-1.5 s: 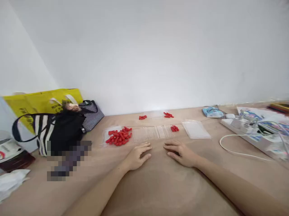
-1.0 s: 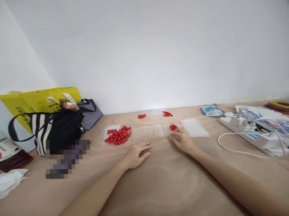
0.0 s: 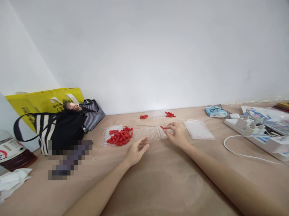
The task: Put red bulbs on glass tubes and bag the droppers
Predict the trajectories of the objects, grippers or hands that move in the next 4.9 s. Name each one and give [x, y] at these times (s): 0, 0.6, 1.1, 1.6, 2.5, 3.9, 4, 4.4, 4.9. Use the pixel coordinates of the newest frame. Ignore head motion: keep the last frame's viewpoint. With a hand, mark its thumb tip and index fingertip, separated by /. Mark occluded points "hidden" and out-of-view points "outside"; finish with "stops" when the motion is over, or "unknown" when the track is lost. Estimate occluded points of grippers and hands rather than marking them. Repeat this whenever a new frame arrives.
red rubber bulb: [163, 128] [146, 147] [147, 144] [148, 145] [151, 144] [150, 148] [150, 148] [152, 147] [152, 151]
clear glass tube: hidden hidden hidden hidden [160, 142] [159, 147] [158, 148] [159, 148] [159, 151]
left hand: [149, 146]/[149, 138] [147, 141]/[145, 145] [151, 146]/[149, 146] [151, 148]/[150, 145] [154, 147]/[156, 145] [154, 148]/[155, 150] [154, 150]/[155, 151] [154, 148]/[156, 150] [157, 152]/[157, 154]
right hand: [165, 130]/[164, 130] [166, 129]/[169, 126] [168, 130]/[170, 131] unknown

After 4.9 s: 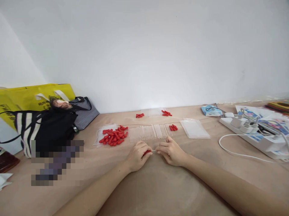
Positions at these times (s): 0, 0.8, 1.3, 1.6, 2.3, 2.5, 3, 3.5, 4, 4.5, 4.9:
red rubber bulb: [147, 152] [148, 150] [149, 152] [148, 148] [178, 124] stops
clear glass tube: [154, 151] [155, 150] [156, 151] [156, 147] [182, 130] stops
red rubber bulb: hidden hidden hidden hidden hidden hidden [172, 127] [165, 143] [165, 144] [166, 141] [157, 141]
clear glass tube: hidden hidden hidden hidden hidden hidden hidden hidden [150, 131] [148, 131] [149, 144]
left hand: [152, 152]/[153, 155] [151, 153]/[153, 153] [153, 153]/[154, 155] [151, 151]/[152, 148] [149, 150]/[150, 150] [149, 150]/[150, 150] [149, 150]/[150, 150] [146, 140]/[145, 140] [154, 128]/[150, 129] [149, 130]/[149, 131] [143, 144]/[147, 145]
right hand: [159, 151]/[155, 153] [159, 150]/[157, 153] [160, 151]/[156, 152] [159, 150]/[157, 149] [182, 128]/[181, 128] [182, 128]/[181, 128] [173, 126]/[175, 127] [168, 143]/[165, 142] [167, 146]/[164, 145] [168, 143]/[166, 143] [159, 143]/[154, 142]

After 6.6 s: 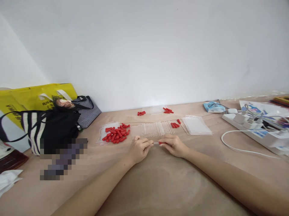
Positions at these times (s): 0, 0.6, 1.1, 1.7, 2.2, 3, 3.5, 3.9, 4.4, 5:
red rubber bulb: [161, 143] [160, 143] [162, 143] [160, 143] [160, 139] [161, 132] [181, 116] [178, 120] stops
clear glass tube: [155, 143] [155, 144] [156, 144] [155, 143] [154, 141] [155, 141] [184, 125] [182, 127] stops
red rubber bulb: hidden hidden hidden hidden hidden hidden hidden hidden [176, 125] [162, 141]
left hand: [152, 145]/[154, 145] [153, 146]/[154, 146] [154, 145]/[155, 146] [154, 145]/[157, 145] [153, 143]/[154, 145] [155, 146]/[156, 144] [153, 145]/[155, 145] [153, 145]/[155, 146] [152, 144]/[152, 146] [146, 127]/[142, 128]
right hand: [162, 144]/[157, 144] [160, 147]/[157, 146] [160, 145]/[158, 146] [160, 145]/[155, 145] [160, 144]/[158, 135] [158, 136]/[157, 133] [180, 120]/[180, 119] [180, 120]/[181, 121] [176, 123]/[180, 128] [165, 142]/[165, 143]

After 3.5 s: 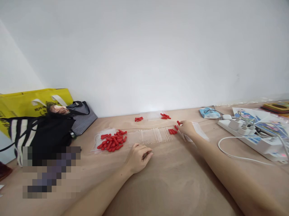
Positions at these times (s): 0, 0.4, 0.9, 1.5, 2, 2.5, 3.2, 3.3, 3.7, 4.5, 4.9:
red rubber bulb: hidden hidden [174, 131] [161, 149] [161, 152] [163, 147] [162, 148] [162, 148] [163, 152] [164, 149] [166, 150]
clear glass tube: hidden hidden hidden hidden [146, 135] [151, 145] [155, 149] [155, 149] stops
left hand: [151, 154]/[153, 154] [151, 153]/[153, 154] [149, 152]/[150, 154] [144, 134]/[140, 135] [146, 133]/[145, 135] [148, 147]/[151, 147] [149, 150]/[155, 149] [149, 150]/[156, 149] [149, 153]/[155, 153] [152, 152]/[155, 150] [152, 152]/[152, 155]
right hand: [178, 126]/[178, 125] [177, 127]/[179, 127] [174, 130]/[178, 134] [163, 150]/[163, 151] [164, 152]/[164, 151] [162, 149]/[159, 149] [161, 150]/[158, 152] [161, 150]/[158, 152] [160, 155]/[159, 156] stops

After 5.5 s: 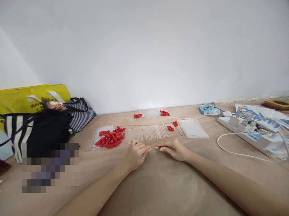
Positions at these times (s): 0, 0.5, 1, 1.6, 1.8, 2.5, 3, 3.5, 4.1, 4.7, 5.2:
red rubber bulb: [161, 147] [165, 124] [172, 124] stops
clear glass tube: [154, 148] [164, 135] [176, 131] [176, 131] stops
red rubber bulb: hidden hidden hidden [170, 128] [170, 127] [162, 146] [162, 145] [162, 146] [157, 142] [156, 145] [158, 147]
clear glass tube: hidden hidden hidden hidden hidden hidden hidden [162, 132] [145, 143] [148, 145] [152, 147]
left hand: [150, 149]/[150, 152] [149, 146]/[150, 145] [146, 147]/[148, 149] [142, 142]/[140, 141] [144, 135]/[142, 136] [154, 130]/[151, 130] [157, 130]/[153, 129] [160, 130]/[160, 129] [139, 146]/[143, 145] [144, 147]/[149, 147] [148, 148]/[152, 149]
right hand: [161, 150]/[157, 148] [162, 129]/[161, 130] [173, 124]/[176, 124] [171, 127]/[175, 132] [170, 126]/[173, 132] [164, 147]/[167, 146] [164, 147]/[167, 146] [165, 146]/[167, 146] [159, 144]/[155, 145] [156, 148]/[153, 148] [157, 148]/[154, 150]

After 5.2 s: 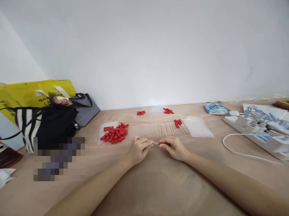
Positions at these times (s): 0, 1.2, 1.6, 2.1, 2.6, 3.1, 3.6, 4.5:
red rubber bulb: [162, 143] [161, 146] [160, 148] [162, 146] [161, 141] [181, 114] [182, 119] [181, 122]
clear glass tube: [155, 143] [156, 146] [155, 148] [155, 146] [153, 144] [180, 127] [187, 128] [187, 130]
red rubber bulb: [177, 125] [177, 125] [177, 125] [177, 125] [177, 125] [177, 125] [177, 125] [162, 143]
left hand: [151, 144]/[155, 145] [153, 146]/[156, 146] [154, 147]/[156, 148] [154, 147]/[156, 147] [153, 146]/[154, 146] [156, 151]/[157, 148] [154, 150]/[156, 148] [141, 138]/[139, 132]
right hand: [161, 145]/[158, 147] [159, 149]/[158, 147] [158, 150]/[156, 149] [158, 148]/[158, 148] [160, 144]/[158, 143] [178, 116]/[178, 120] [177, 121]/[180, 120] [168, 143]/[169, 145]

